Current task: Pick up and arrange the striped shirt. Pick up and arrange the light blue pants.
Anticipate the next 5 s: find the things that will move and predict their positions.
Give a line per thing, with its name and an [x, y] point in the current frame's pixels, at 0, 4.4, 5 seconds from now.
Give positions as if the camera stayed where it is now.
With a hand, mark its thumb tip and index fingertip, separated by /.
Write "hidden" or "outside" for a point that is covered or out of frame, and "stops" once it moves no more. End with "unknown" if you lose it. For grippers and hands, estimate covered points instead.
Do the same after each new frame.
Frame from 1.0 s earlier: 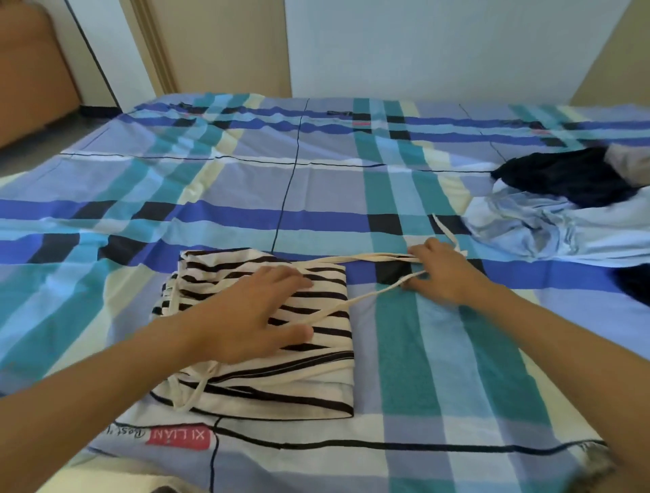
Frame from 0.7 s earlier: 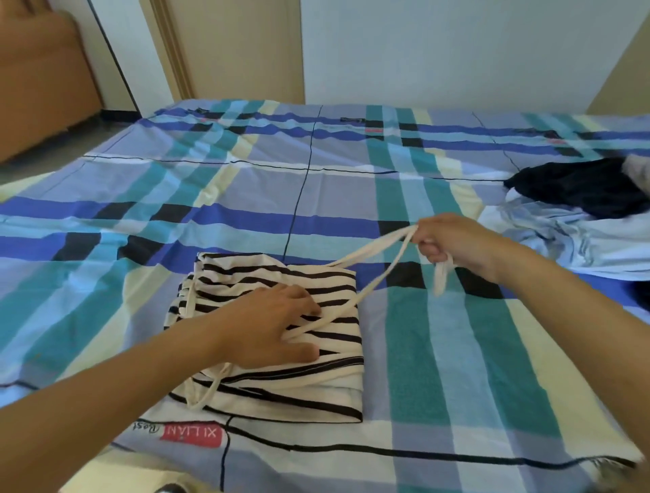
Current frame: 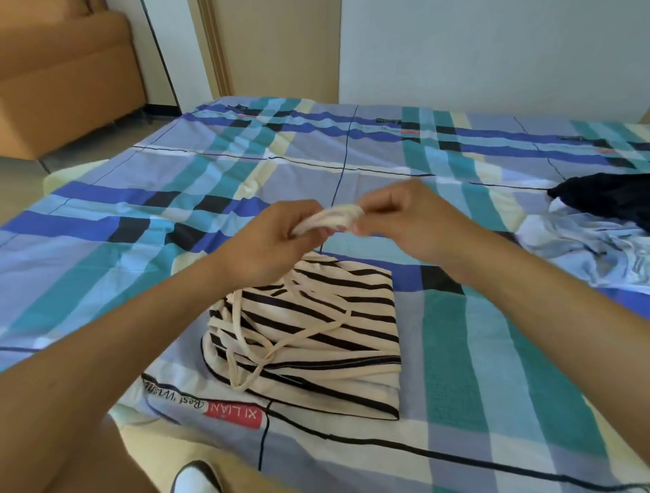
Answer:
black and white striped shirt with ties: [305, 333] hidden [197, 253]
light blue tie-dye garment (pants): [594, 249] [519, 217] [455, 254]
left hand: [328, 231]/[326, 239] [384, 313]/[377, 265] [426, 293]/[429, 280]
right hand: [350, 223]/[347, 232] [405, 283]/[396, 256] [475, 242]/[482, 235]

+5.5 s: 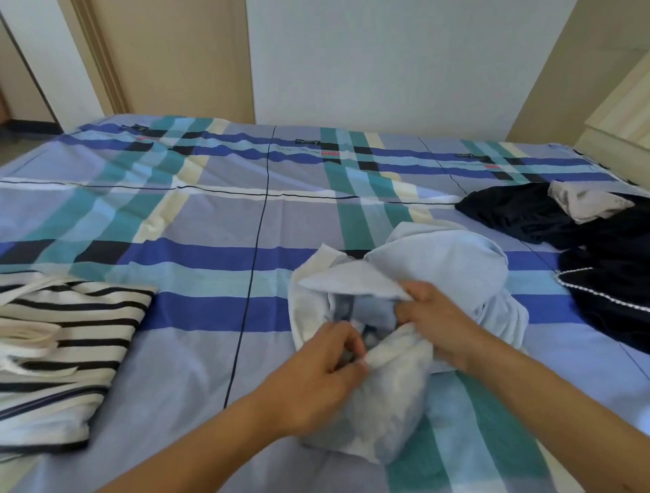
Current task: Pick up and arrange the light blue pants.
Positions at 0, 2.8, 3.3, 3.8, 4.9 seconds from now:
light blue tie-dye garment (pants): [396, 320] hidden [375, 320] [343, 304] [317, 325]

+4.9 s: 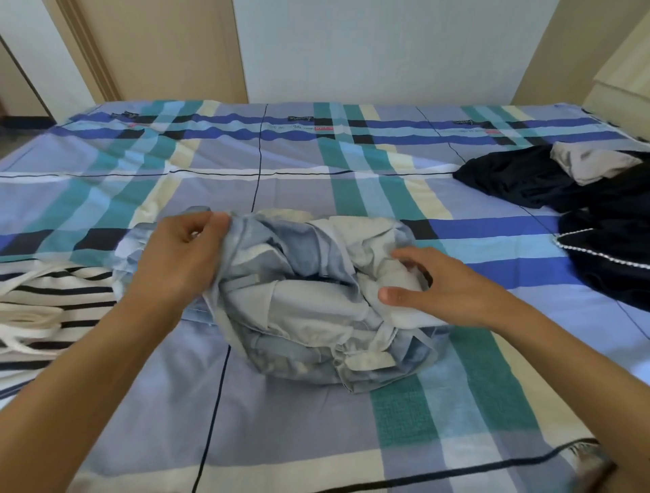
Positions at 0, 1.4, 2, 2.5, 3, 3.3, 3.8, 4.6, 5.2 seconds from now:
light blue tie-dye garment (pants): [305, 295] [301, 299] [307, 282] [306, 287] [297, 288] [283, 300] [300, 319] [313, 300] [309, 260]
left hand: [225, 210]/[222, 248] [216, 199]/[273, 220] [192, 236]/[194, 234] [212, 230]/[235, 249] [264, 295]/[267, 273] [233, 246]/[245, 242] [323, 286]/[334, 279] [413, 422]/[420, 346] [276, 206]/[291, 210]
right hand: [379, 288]/[387, 250] [402, 287]/[397, 264] [441, 242]/[445, 212] [441, 228]/[451, 237] [403, 269]/[398, 256] [381, 348]/[386, 351] [351, 301]/[335, 290] [408, 273]/[411, 279] [412, 213]/[410, 215]

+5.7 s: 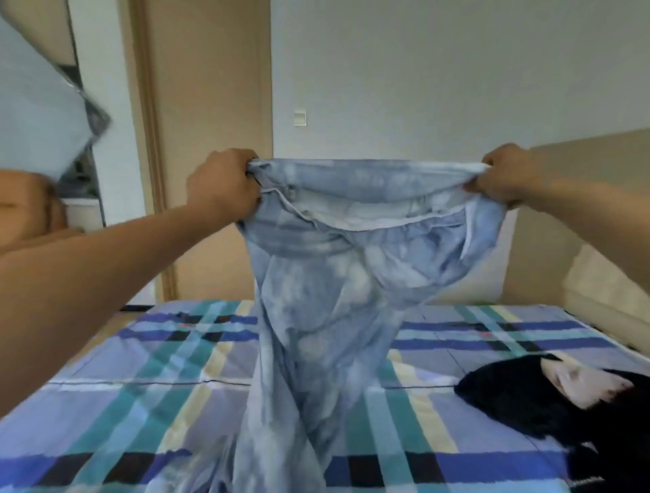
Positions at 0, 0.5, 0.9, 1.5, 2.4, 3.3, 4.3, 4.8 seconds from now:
light blue tie-dye garment (pants): [325, 315] [342, 302] [345, 316] [345, 332] [305, 352] [308, 353] [319, 419] [294, 429]
left hand: [251, 179]/[252, 188] [253, 176]/[267, 179] [230, 175]/[242, 186] [217, 178]/[216, 186] [209, 239]/[218, 242] [204, 217]/[197, 217] [266, 263]/[284, 274] [277, 230]/[294, 245]
right hand: [464, 191]/[476, 188] [423, 163]/[426, 166] [426, 182]/[433, 187] [452, 238]/[454, 234] [374, 254]/[373, 261] [446, 256]/[438, 265] [404, 280]/[393, 290] [310, 384]/[298, 388]

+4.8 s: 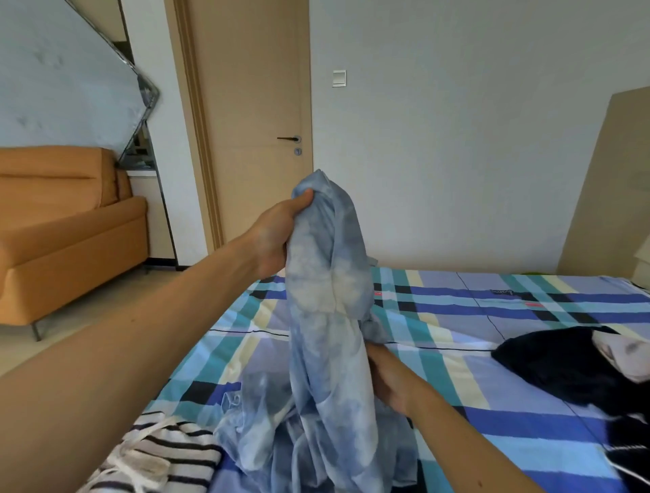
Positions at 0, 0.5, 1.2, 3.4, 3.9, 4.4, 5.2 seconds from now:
light blue tie-dye garment (pants): [330, 371] [339, 350] [331, 356] [443, 125] [391, 210] [425, 100] [407, 338]
left hand: [314, 195]/[330, 209] [284, 218]/[285, 216] [294, 191]/[306, 191] outside [310, 130]/[303, 134] outside [315, 221]/[320, 214]
right hand: [346, 336]/[335, 340] [415, 253]/[412, 238] [438, 288]/[382, 290] outside [442, 123]/[445, 126] outside [485, 244]/[467, 241]

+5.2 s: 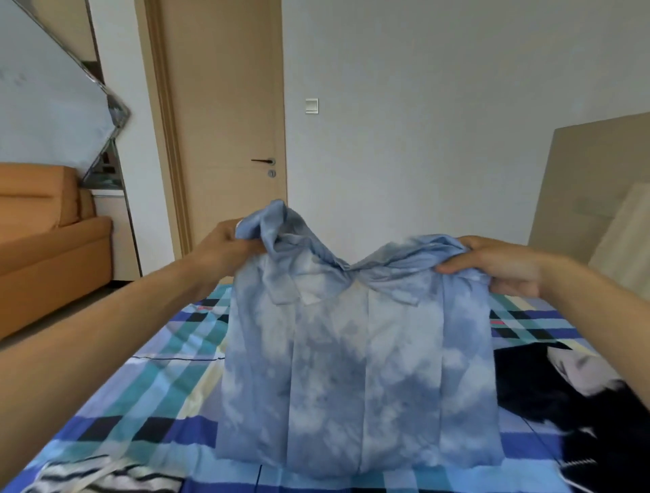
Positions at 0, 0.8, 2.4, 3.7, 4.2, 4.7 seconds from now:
light blue tie-dye garment (pants): [361, 366] [316, 307] [347, 295] hidden [351, 430] [352, 438]
left hand: [271, 250]/[276, 243] [289, 205]/[297, 173] [314, 269]/[316, 261] unknown
right hand: [431, 272]/[417, 268] [348, 254]/[356, 201] [376, 243]/[371, 238] unknown

